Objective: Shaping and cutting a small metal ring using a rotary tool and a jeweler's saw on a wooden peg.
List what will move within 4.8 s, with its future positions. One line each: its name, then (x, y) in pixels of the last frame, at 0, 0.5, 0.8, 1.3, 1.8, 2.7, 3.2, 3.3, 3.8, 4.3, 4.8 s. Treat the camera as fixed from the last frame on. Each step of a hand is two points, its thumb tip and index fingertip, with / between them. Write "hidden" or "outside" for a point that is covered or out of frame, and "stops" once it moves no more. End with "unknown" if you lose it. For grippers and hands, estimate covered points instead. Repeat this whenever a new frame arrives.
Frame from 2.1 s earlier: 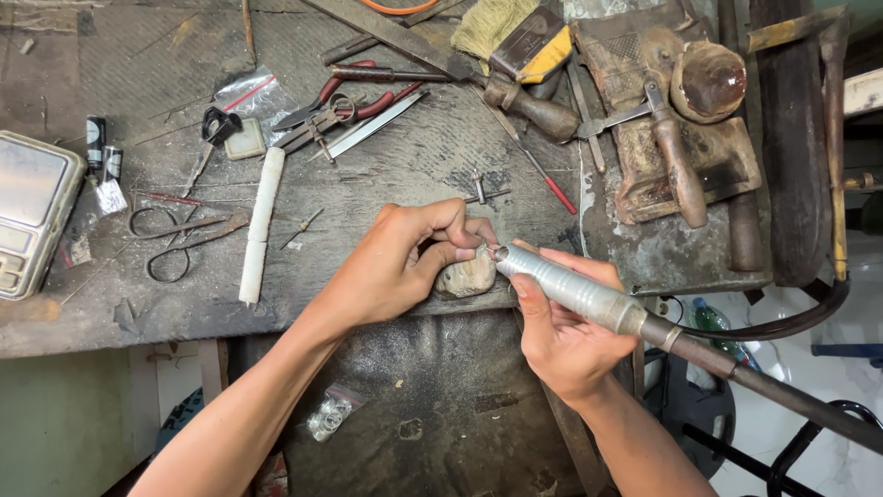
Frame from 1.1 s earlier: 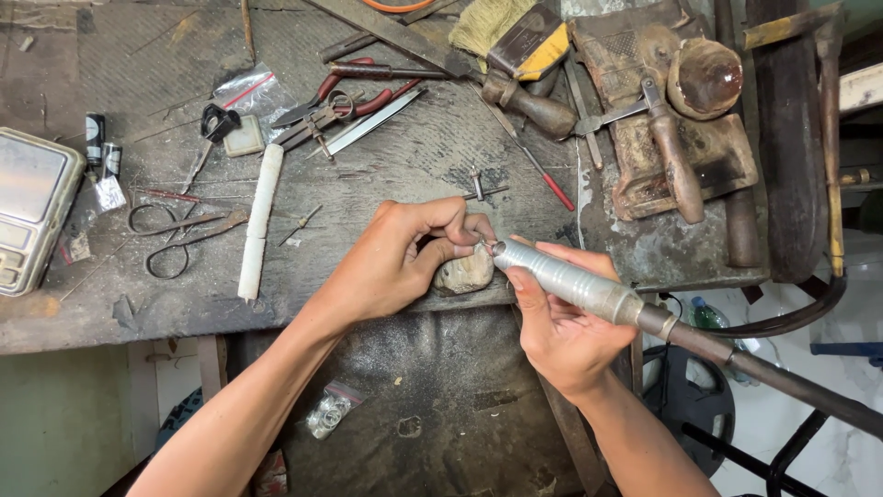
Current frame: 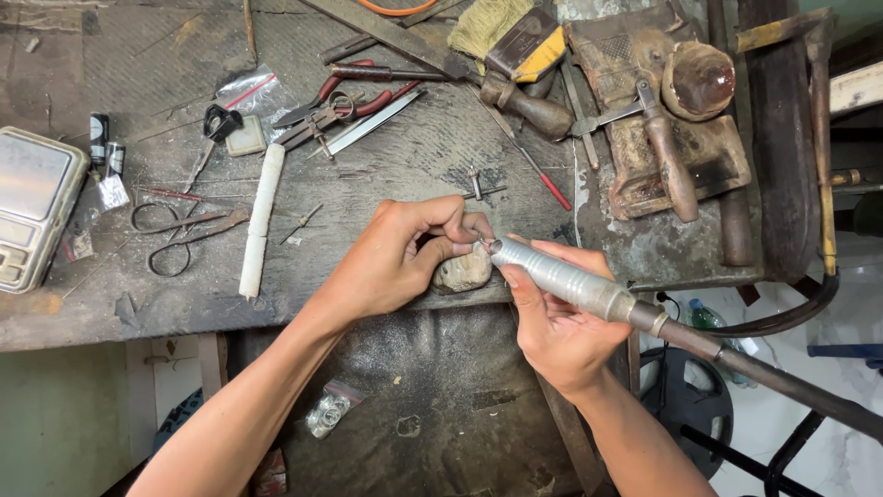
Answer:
small silver ring: (484, 243) (483, 243) (479, 244) (475, 241) (460, 240) (426, 289) (388, 267) (388, 267) (388, 267) (392, 277) (397, 287)
silver rotary tool handpiece: (566, 280) (564, 278) (554, 277) (595, 295) (621, 256) (579, 235) stops
left hand: (471, 239)/(464, 253) (472, 239)/(464, 255) (473, 243)/(463, 254) (466, 237)/(454, 240) (456, 256)/(437, 232) (412, 306)/(403, 287) (394, 399)/(399, 400) (372, 429)/(441, 408) (404, 430)/(441, 410) (365, 298)/(392, 260) (393, 304)/(398, 283)
right hand: (502, 266)/(536, 247) (500, 267)/(536, 247) (494, 266)/(525, 247) (540, 280)/(577, 258) (607, 266)/(590, 248) (585, 340)/(581, 276) (535, 404)/(537, 379) (539, 383)/(533, 367) (529, 323)/(536, 275) (536, 319)/(540, 310) (632, 147)/(666, 111)

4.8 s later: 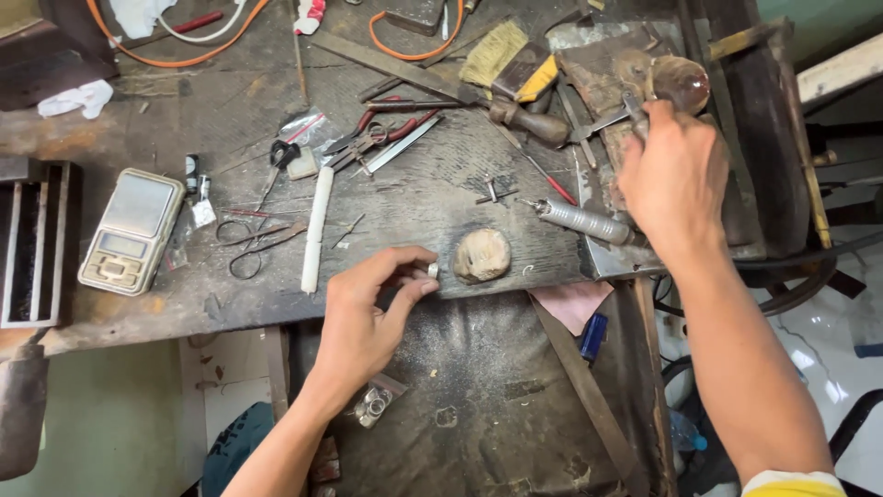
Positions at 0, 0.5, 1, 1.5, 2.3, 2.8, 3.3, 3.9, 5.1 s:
small silver ring: (432, 271) (420, 266) (420, 266) (420, 266) (420, 266) (420, 266) (457, 294) (457, 305) (458, 306)
jeweler's saw with wooden handle: (604, 121) (698, 212) (559, 432) (507, 457) (499, 432) (533, 378) (532, 381) (522, 386) (521, 382)
left hand: (430, 280)/(434, 263) (438, 325)/(430, 291) outside/(516, 389) outside/(490, 428) (504, 481)/(494, 378) (489, 368)/(491, 319) (464, 305)/(463, 288) (461, 320)/(459, 294) (459, 321)/(462, 296)
right hand: (625, 142)/(650, 110) (667, 288)/(672, 251) (576, 437)/(539, 435) (548, 457)/(517, 476) (527, 434)/(516, 416) (521, 471)/(544, 404) (542, 459)/(543, 396) (533, 457)/(536, 401) (533, 454)/(541, 397)

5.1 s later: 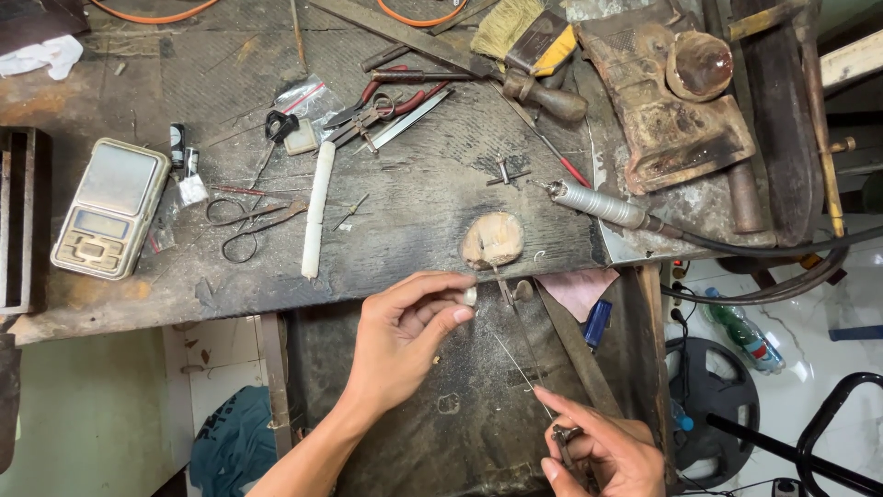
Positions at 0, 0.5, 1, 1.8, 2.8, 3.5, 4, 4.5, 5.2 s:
small silver ring: (469, 295) (469, 294) (470, 304) (473, 313) (495, 346) (490, 350) (492, 356) (493, 336) (452, 296)
jeweler's saw with wooden handle: (531, 373) (540, 366) (601, 158) (552, 177) stops
left hand: (470, 311)/(474, 284) (467, 306)/(477, 282) (466, 316)/(475, 288) (471, 326)/(477, 306) (489, 347)/(490, 281) (481, 344)/(484, 282) (484, 346)/(495, 291) (489, 349)/(483, 282) (454, 304)/(457, 298)
right hand: (542, 445)/(550, 388) (549, 443)/(559, 382) (600, 243)/(578, 200) (454, 419)/(414, 401) (424, 477)/(371, 450) outside/(368, 460) outside/(371, 438) outside/(423, 458) (562, 283)/(547, 250)

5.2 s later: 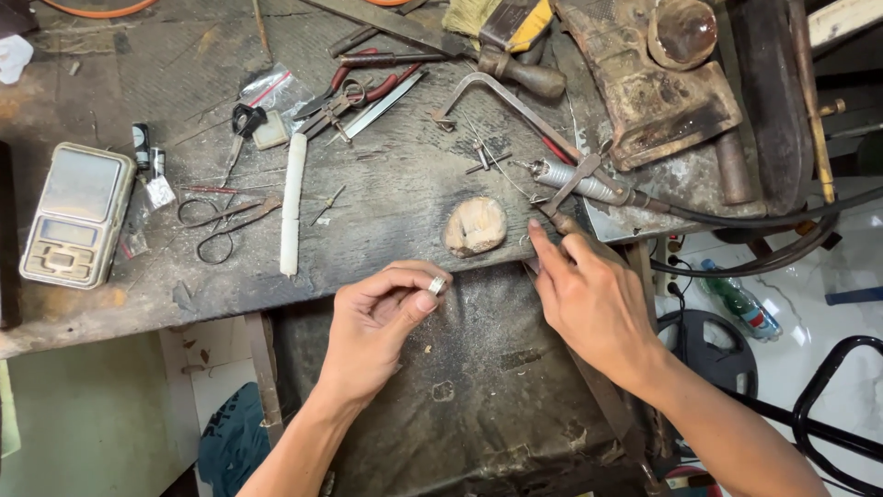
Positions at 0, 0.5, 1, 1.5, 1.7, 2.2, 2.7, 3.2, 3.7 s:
small silver ring: (436, 286) (441, 293) (449, 297) (448, 288) (457, 272) (496, 216) (509, 217) (506, 214) (505, 211)
small file with red handle: (535, 130) (535, 130) (535, 130) (536, 109) (547, 85) (587, 294) (547, 256) (521, 222) (533, 241)
left hand: (437, 294)/(440, 288) (451, 307)/(445, 300) (458, 304)/(454, 292) (449, 301)/(446, 290) (456, 287)/(458, 271) (490, 223)/(489, 177) (505, 228)/(496, 169) (501, 219)/(490, 174) (501, 218)/(486, 180)
right hand: (549, 266)/(532, 233) (553, 243)/(563, 240) (589, 159)/(581, 155) (546, 124)/(540, 114) (588, 106)/(581, 96) (611, 331)/(601, 309) (557, 294)/(553, 268) (537, 270)/(532, 248) (541, 281)/(534, 257)

